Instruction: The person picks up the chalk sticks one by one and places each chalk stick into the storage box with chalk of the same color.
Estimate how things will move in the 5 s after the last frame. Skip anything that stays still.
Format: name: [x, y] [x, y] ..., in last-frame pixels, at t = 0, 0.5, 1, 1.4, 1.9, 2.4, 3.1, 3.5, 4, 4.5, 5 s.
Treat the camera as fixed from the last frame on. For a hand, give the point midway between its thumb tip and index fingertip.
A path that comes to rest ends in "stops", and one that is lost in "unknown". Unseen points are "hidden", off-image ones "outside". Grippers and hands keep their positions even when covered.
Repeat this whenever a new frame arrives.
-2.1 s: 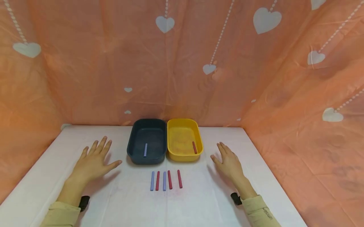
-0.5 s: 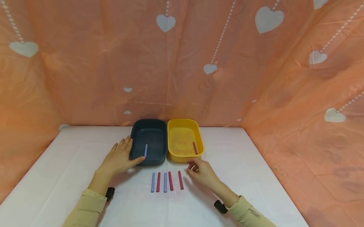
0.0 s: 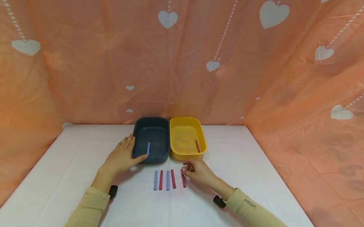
red chalk stick: [184, 178] [183, 179] [183, 179] [183, 178] [183, 177] [182, 167] [184, 148] [183, 143] [180, 142] [177, 144] [175, 145]
right hand: [181, 169] [178, 172] [178, 173] [178, 172] [178, 171] [179, 161] [182, 143] [181, 137] [178, 136] [174, 138] [173, 140]

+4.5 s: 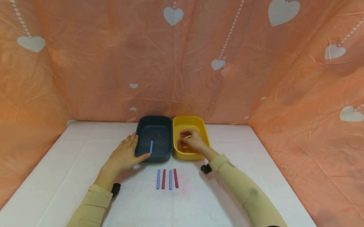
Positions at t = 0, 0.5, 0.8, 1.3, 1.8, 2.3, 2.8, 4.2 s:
right hand: [178, 137] [176, 139] [176, 139] [176, 140] [176, 141] [177, 140] [178, 139] [174, 165]

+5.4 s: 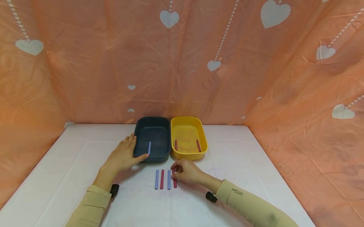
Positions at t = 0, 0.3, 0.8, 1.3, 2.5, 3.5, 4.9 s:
red chalk stick: [175, 178] [174, 178] [174, 179] [174, 178] [176, 159] [182, 143] [180, 145]
right hand: [169, 174] [169, 174] [168, 174] [169, 173] [173, 154] [181, 137] [177, 142]

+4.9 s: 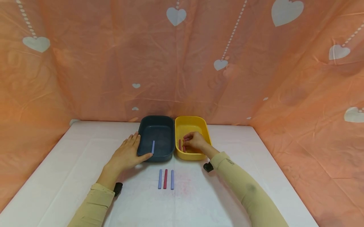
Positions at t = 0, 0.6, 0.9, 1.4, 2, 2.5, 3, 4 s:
right hand: [181, 142] [180, 143] [180, 143] [183, 141] [183, 142] [178, 152] [172, 165] [168, 177]

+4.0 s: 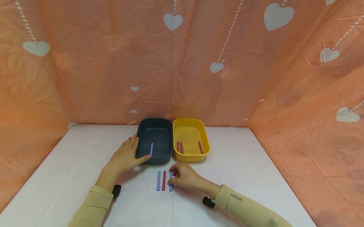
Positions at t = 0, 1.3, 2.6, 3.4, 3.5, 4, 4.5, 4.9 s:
blue chalk stick: [171, 181] [169, 181] [168, 159] [158, 146] [157, 145] [151, 144] [147, 146] [146, 147]
right hand: [167, 178] [164, 177] [164, 154] [156, 140] [154, 139] [149, 138] [146, 139] [144, 139]

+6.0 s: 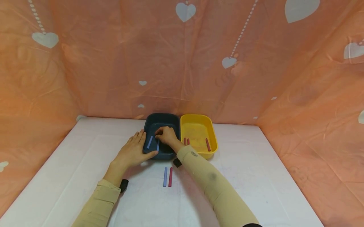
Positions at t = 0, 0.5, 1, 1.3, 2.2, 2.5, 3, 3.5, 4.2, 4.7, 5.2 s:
right hand: [153, 135] [153, 134] [155, 132] [157, 133] [170, 148] [171, 157] [170, 170] [168, 176] [167, 176] [167, 175] [166, 172]

